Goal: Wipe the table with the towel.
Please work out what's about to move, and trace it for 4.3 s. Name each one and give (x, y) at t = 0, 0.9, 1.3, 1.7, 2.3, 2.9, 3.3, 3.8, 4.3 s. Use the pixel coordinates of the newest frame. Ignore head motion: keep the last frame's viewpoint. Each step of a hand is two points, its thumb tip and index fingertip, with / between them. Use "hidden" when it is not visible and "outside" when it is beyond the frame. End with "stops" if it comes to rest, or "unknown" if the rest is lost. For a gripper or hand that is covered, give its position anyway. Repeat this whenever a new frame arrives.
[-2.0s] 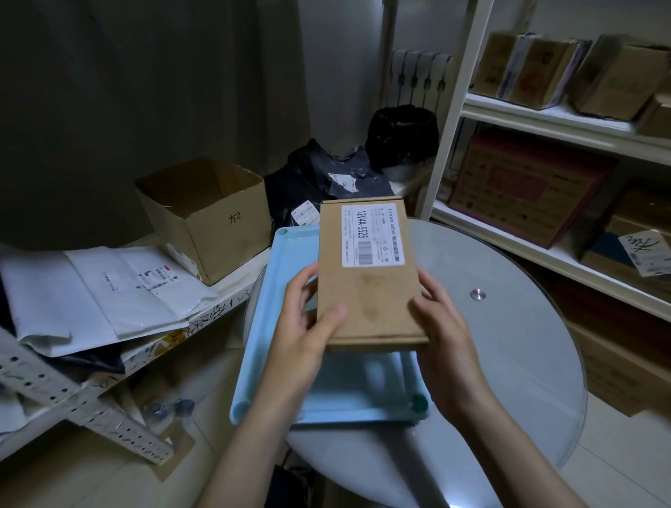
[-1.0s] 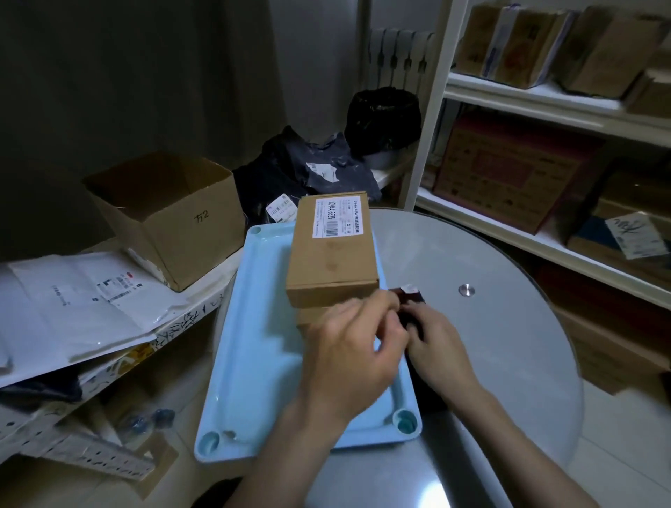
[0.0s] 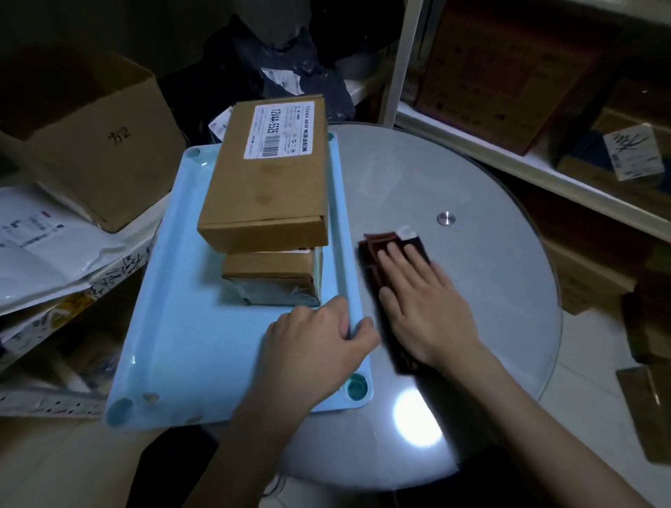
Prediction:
dark brown towel: (401, 293) (432, 267) (459, 288) (437, 324) (456, 261) (448, 215) (407, 250) (424, 250) (495, 282)
left hand: (368, 323)/(329, 335) (360, 298)/(328, 333) (360, 298)/(330, 333) (362, 299)/(326, 332) (363, 304)/(320, 333) (356, 309)/(317, 330) (356, 308)/(315, 329) (365, 298)/(320, 327) (364, 297)/(323, 329)
right hand: (387, 287)/(385, 249) (416, 259)/(415, 229) (448, 285)/(439, 250) (431, 332)/(409, 292) (449, 255)/(440, 224) (440, 200)/(438, 176) (409, 252)/(390, 221) (425, 247)/(408, 215) (490, 273)/(478, 239)

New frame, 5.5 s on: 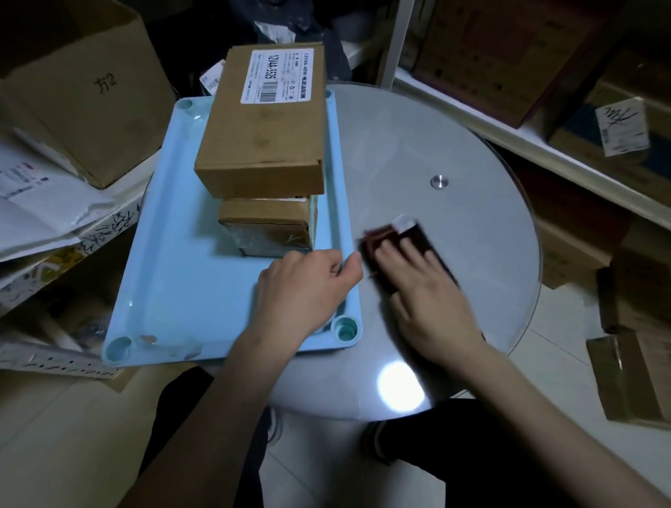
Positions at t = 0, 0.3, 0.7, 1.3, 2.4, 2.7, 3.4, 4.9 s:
dark brown towel: (414, 288) (476, 252) (437, 285) (447, 269) (507, 263) (483, 278) (378, 226) (512, 251)
left hand: (357, 251)/(315, 278) (356, 250)/(316, 280) (355, 245)/(323, 285) (444, 227)/(440, 243) (521, 334)/(500, 246) (438, 218)/(441, 224) (298, 56)/(381, 64) (416, 238)/(418, 194)
right hand: (401, 296)/(382, 254) (459, 242)/(461, 207) (450, 271)/(429, 241) (451, 231)/(449, 188) (510, 226)/(480, 209) (531, 208)/(478, 216) (454, 247)/(441, 239) outside/(645, 117)

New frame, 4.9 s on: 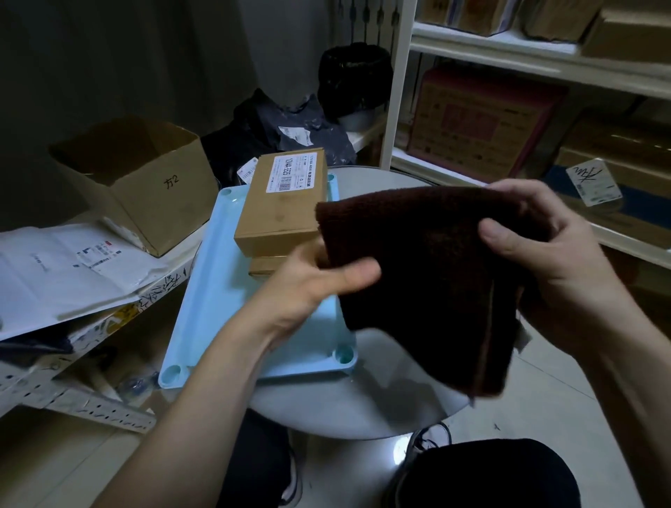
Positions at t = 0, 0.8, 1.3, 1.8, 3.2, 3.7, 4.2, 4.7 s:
dark brown towel: (430, 278) (409, 305) (430, 308) (410, 324) (390, 320) (369, 276) (371, 244) (395, 225)
left hand: (374, 274)/(376, 247) (334, 285)/(354, 273) (361, 281)/(365, 275) (329, 304)/(317, 317) (332, 305)/(319, 315) (328, 309)/(315, 319) stops
right hand: (488, 229)/(481, 198) (456, 297)/(445, 292) (464, 286)/(472, 272) (400, 302)/(403, 299) (372, 320)/(361, 291) (349, 269)/(341, 247) (355, 236)/(353, 223) (376, 213)/(381, 209)

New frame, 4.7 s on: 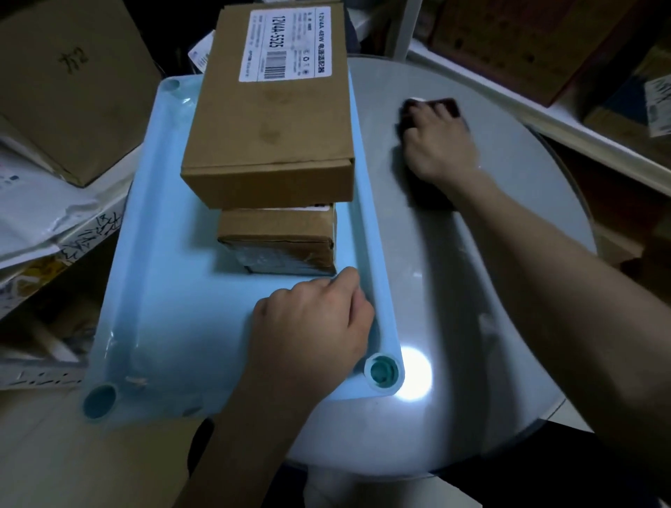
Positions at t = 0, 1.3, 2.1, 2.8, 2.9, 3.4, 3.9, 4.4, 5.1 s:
dark brown towel: (432, 152) (437, 224) (467, 336) (503, 338) (539, 305) (533, 318) (521, 343) (488, 348) (530, 390)
left hand: (348, 293)/(330, 309) (354, 285)/(334, 301) (358, 286)/(337, 305) (357, 287)/(337, 307) (355, 287)/(337, 306) (351, 278)/(335, 306) (482, 318)/(468, 334) (477, 257)/(478, 298) (402, 330)/(431, 335)
right hand: (410, 132)/(412, 127) (416, 209)/(412, 177) (452, 343)/(419, 285) (493, 329)/(464, 273) (525, 281)/(515, 236) unknown

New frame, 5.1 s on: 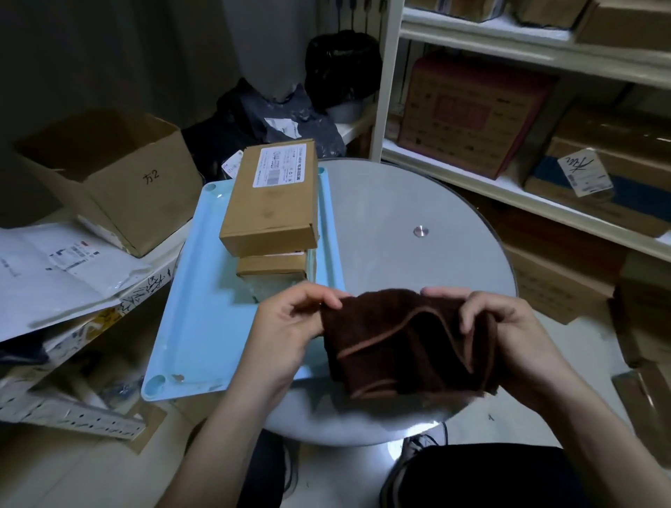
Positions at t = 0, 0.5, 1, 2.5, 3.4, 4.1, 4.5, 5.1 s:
dark brown towel: (409, 344) (424, 320) (418, 311) (386, 318) (390, 250) (350, 217) (408, 217) (433, 247)
left hand: (339, 317)/(343, 308) (360, 312)/(363, 284) (381, 304)/(362, 271) (323, 307)/(317, 311) (322, 308)/(308, 315) (318, 316)/(305, 323) (316, 318)/(304, 328) (321, 317)/(307, 322)
right hand: (450, 327)/(463, 339) (467, 318)/(452, 283) (473, 281)/(465, 272) (364, 309)/(362, 277) (369, 238)/(375, 216) (322, 229)/(325, 208) (391, 204)/(396, 192) (411, 235)/(415, 214)

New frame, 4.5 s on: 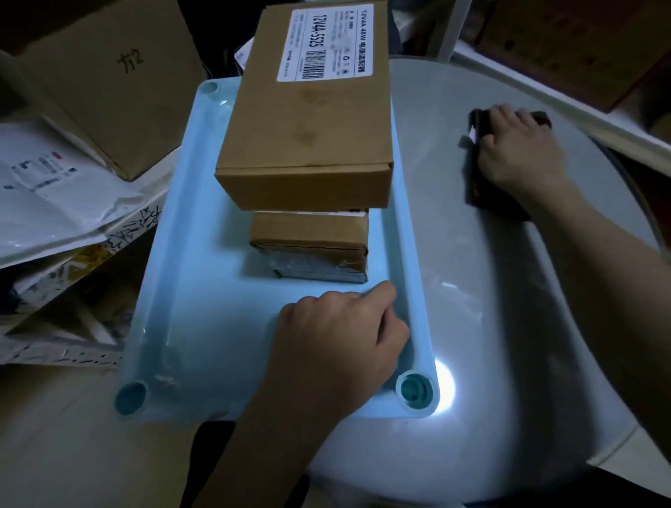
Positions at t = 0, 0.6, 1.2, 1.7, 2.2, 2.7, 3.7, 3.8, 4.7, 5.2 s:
flat cardboard box with white barcode label: (311, 107) (311, 107) (311, 107) (311, 107) (311, 107) (311, 107) (377, 70) (413, 40) (594, 128) (594, 128)
small taped cardboard box: (310, 246) (310, 246) (310, 246) (310, 246) (310, 246) (310, 246) (365, 232) (391, 218) (527, 277) (527, 277)
light blue plastic tray: (280, 249) (280, 249) (280, 249) (280, 249) (280, 249) (280, 249) (313, 235) (334, 223) (485, 296) (485, 296)
dark brown towel: (507, 159) (554, 212) (536, 274) (579, 300) (533, 392) outside (285, 332) (309, 325) (456, 374) (456, 374)
left hand: (373, 313)/(355, 326) (384, 315)/(360, 319) (386, 309)/(366, 311) (387, 308)/(367, 316) (372, 309)/(359, 323) (341, 357)/(318, 299) (196, 300)/(158, 242) (216, 288)/(174, 226) (374, 333)/(363, 307) (449, 391)/(408, 419)
right hand: (488, 135)/(493, 118) (520, 189)/(525, 156) (497, 239)/(505, 202) (542, 268)/(543, 222) (542, 390)/(567, 366) (467, 467)/(459, 352) (442, 276)/(449, 236) (472, 266)/(482, 224) (623, 324)/(635, 288) (583, 437)/(562, 436)

